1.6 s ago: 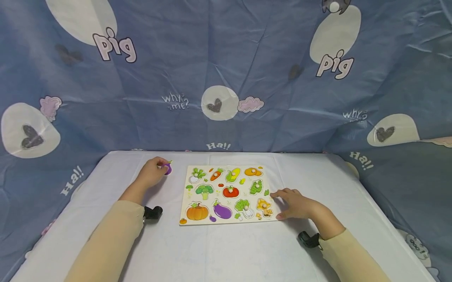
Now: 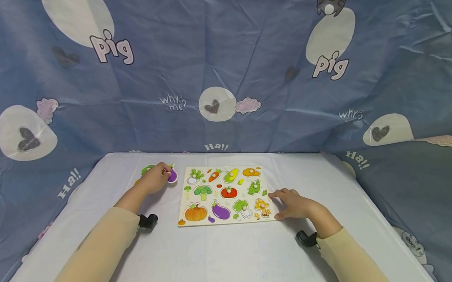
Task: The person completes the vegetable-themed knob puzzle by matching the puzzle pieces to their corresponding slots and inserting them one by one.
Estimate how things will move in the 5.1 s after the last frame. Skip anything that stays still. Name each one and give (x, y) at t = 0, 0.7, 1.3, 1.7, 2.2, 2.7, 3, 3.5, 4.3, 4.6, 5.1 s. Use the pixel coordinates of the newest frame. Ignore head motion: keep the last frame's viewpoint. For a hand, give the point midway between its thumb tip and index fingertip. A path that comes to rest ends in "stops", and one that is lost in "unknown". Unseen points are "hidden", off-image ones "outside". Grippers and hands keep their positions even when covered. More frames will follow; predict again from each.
purple eggplant puzzle piece: (171, 175) (192, 191) (202, 200) (211, 207) (217, 211) stops
left hand: (166, 172) (187, 188) (197, 197) (206, 204) (210, 209) (212, 209) (215, 211) (214, 211) (186, 186) (166, 173) (148, 166)

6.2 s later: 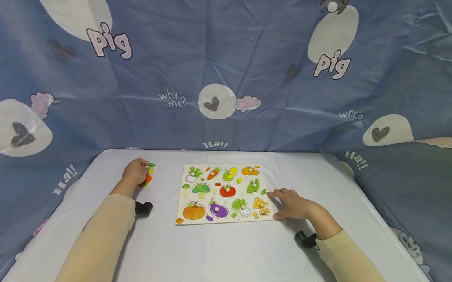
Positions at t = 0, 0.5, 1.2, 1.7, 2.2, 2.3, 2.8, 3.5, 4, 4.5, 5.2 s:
green broccoli puzzle piece: (150, 167) (158, 162) (178, 171) (192, 184) (200, 190) stops
left hand: (145, 168) (152, 162) (172, 170) (186, 184) (194, 188) (195, 188) (197, 189) (197, 189) (192, 185) (171, 177) (147, 173)

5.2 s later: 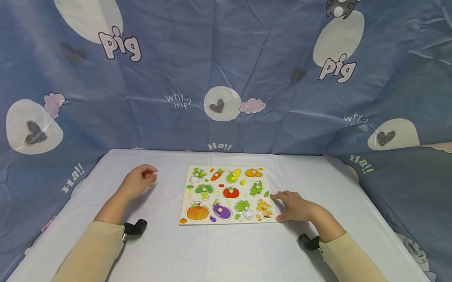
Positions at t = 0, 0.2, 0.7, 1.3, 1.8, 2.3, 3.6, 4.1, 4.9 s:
orange pumpkin puzzle piece: (146, 180) (146, 180) (148, 180) (149, 180) (149, 181) (148, 185) (154, 191) (154, 191) (165, 193)
left hand: (152, 173) (149, 173) (144, 178) (145, 179) (144, 181) (144, 184) (150, 190) (151, 191) (162, 192)

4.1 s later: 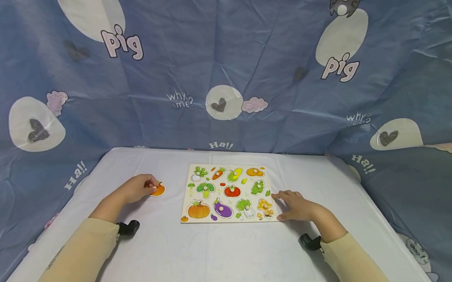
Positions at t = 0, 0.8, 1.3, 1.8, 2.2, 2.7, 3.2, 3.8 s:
orange pumpkin puzzle piece: (156, 190) (167, 192) (182, 201) (194, 208) (198, 210) stops
left hand: (152, 190) (163, 191) (178, 200) (189, 207) (193, 210) stops

